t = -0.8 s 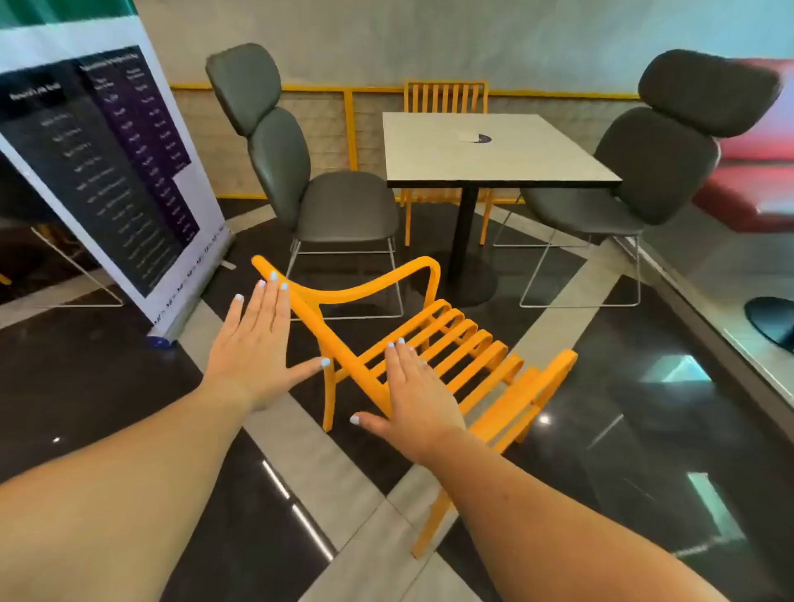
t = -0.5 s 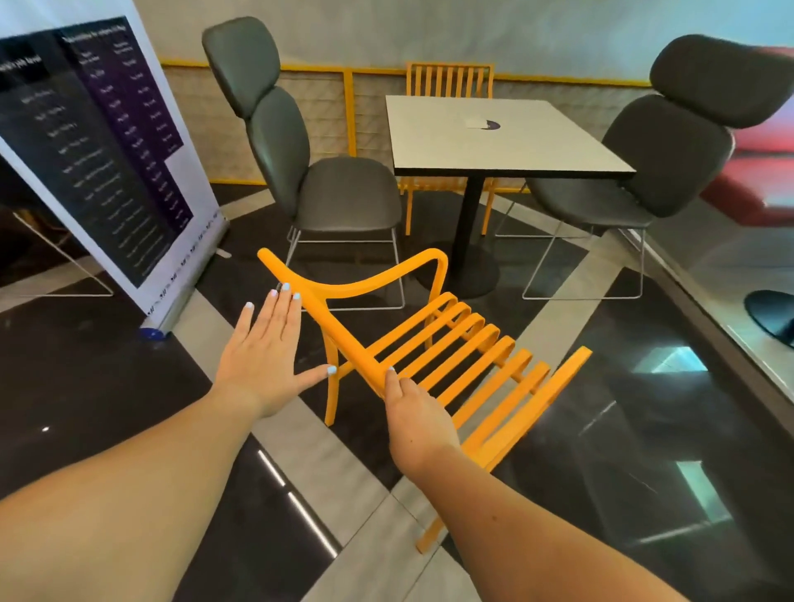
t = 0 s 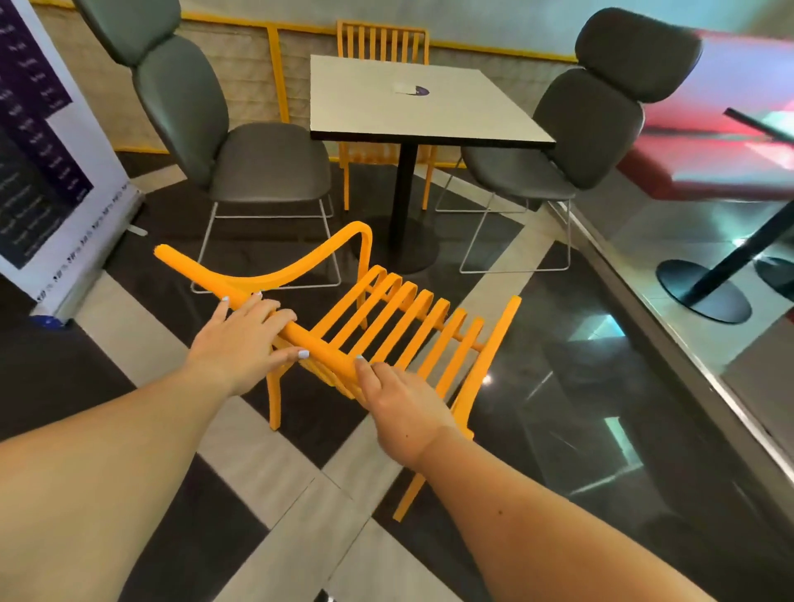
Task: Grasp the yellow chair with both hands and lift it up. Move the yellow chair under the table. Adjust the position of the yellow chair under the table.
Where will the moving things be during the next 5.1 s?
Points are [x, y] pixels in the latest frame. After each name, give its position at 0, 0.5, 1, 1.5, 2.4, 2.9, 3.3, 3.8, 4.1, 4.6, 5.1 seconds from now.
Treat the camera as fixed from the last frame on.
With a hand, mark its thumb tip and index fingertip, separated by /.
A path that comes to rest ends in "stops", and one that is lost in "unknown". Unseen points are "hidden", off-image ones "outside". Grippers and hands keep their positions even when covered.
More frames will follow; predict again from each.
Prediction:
yellow slatted armchair: [378, 338] [514, 349] [516, 325] [495, 303] [465, 213] [455, 169] [445, 151] stops
left hand: [302, 348]/[295, 314] [505, 370]/[462, 353] [516, 363]/[488, 352] [489, 328]/[467, 319] [462, 228]/[441, 226] [450, 179]/[432, 182] [442, 158]/[425, 159] [442, 163]/[430, 165] [464, 158]/[452, 161] [438, 156]/[424, 162] [436, 154]/[418, 164]
right hand: [379, 408]/[356, 348] [563, 406]/[548, 357] [575, 369]/[584, 360] [543, 326]/[556, 321] [505, 225]/[513, 233] [484, 184]/[495, 187] [474, 159]/[482, 165] [476, 162]/[483, 170] [494, 161]/[498, 167] [483, 162]/[494, 169] [485, 168]/[494, 173]

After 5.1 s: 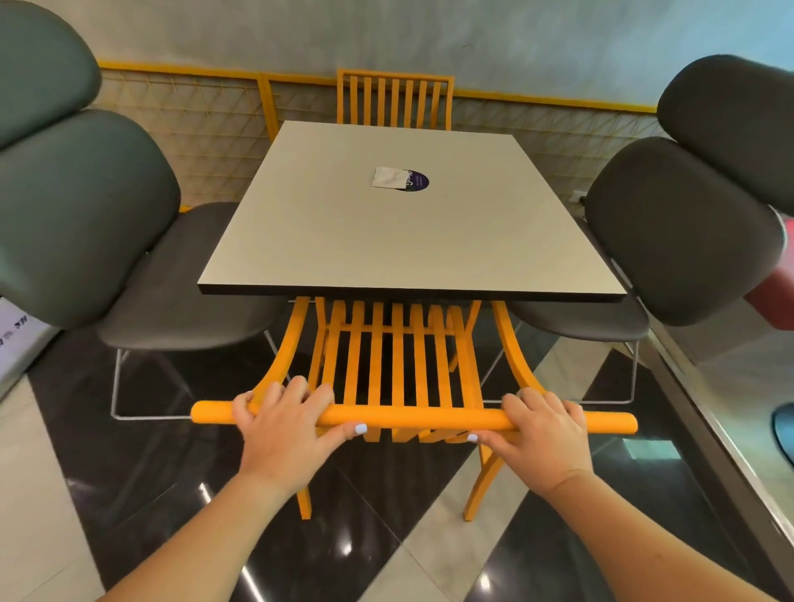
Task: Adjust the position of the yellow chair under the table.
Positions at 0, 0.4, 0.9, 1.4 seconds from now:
yellow slatted armchair: [399, 382] [400, 375] [412, 379] [418, 382]
left hand: [358, 420]/[333, 412] [347, 403]/[328, 397] [380, 411]/[355, 401] [378, 411]/[354, 401]
right hand: [474, 426]/[498, 418] [466, 413]/[490, 409] [495, 413]/[516, 406] [494, 413]/[515, 406]

